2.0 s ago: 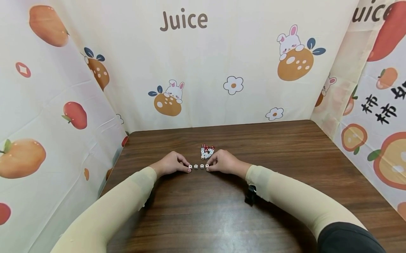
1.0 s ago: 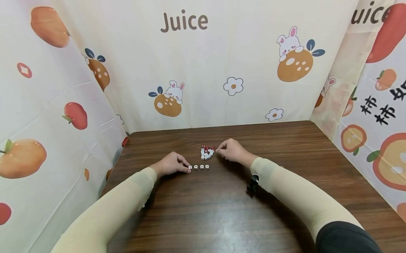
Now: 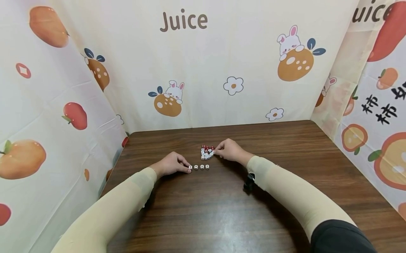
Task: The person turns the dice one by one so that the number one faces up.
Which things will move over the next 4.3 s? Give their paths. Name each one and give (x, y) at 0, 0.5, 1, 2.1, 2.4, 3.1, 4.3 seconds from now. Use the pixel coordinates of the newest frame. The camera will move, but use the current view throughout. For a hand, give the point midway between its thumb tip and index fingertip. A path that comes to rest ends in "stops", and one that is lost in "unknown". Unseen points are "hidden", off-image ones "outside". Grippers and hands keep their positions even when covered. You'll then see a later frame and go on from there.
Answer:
small white die: (213, 152) (213, 153) (214, 153) (216, 158) (214, 162) (213, 166) (213, 167)
right hand: (215, 154) (215, 154) (214, 155) (217, 161) (215, 166) (214, 170) (217, 160)

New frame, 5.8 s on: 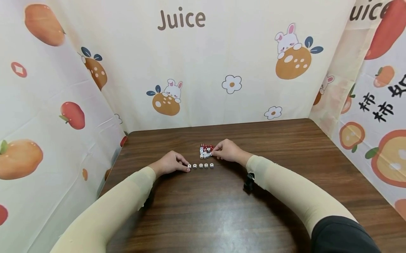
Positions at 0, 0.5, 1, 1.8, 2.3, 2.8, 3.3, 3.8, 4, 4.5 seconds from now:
small white die: (210, 154) (211, 154) (212, 154) (213, 155) (214, 155) (214, 155) (212, 155) (215, 158) (217, 161) (216, 165)
right hand: (212, 155) (212, 156) (211, 157) (213, 158) (215, 157) (214, 158) (213, 158) (216, 162) (218, 165) (218, 168)

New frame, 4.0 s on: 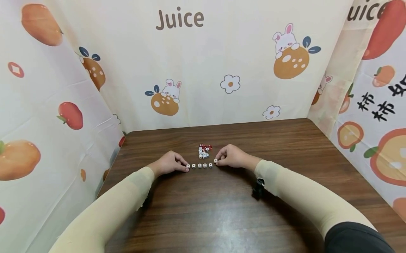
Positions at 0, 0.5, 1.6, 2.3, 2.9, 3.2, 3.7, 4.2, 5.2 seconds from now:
right hand: (217, 164) (217, 168) (218, 167) (213, 156) (209, 157) (209, 158) (208, 158) (208, 159) (213, 158)

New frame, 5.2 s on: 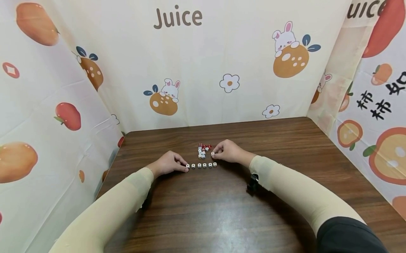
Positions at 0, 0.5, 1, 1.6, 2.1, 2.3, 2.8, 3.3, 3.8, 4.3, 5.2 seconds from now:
small white die: (213, 154) (217, 156) (219, 159) (220, 161) stops
right hand: (213, 157) (218, 160) (220, 162) (222, 166) (222, 168) (222, 168) (223, 168) (223, 168) (221, 162) (212, 157) (205, 159)

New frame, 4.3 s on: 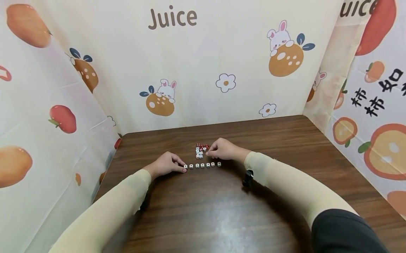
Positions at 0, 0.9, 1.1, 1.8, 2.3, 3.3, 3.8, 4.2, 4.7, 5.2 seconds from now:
small white die: (201, 156) (201, 156) (201, 156) (201, 157) (202, 156) (219, 153) (225, 159) (224, 162) stops
right hand: (209, 157) (203, 159) (202, 159) (203, 160) (202, 160) (220, 157) (226, 163) (227, 166) stops

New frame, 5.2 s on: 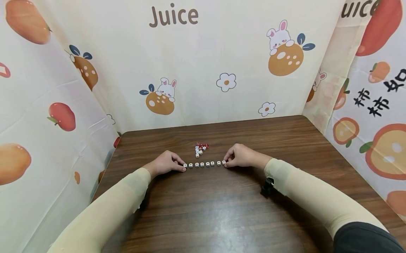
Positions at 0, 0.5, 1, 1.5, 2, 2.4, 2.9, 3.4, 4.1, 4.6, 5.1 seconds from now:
small white die: (204, 148) (204, 148) (204, 148) (204, 148) (204, 148) (205, 148) (204, 149) (204, 149) (209, 148) (223, 150) (229, 157)
right hand: (226, 166) (222, 158) (212, 154) (207, 152) (206, 152) (207, 152) (207, 152) (205, 152) (210, 151) (224, 153) (230, 162)

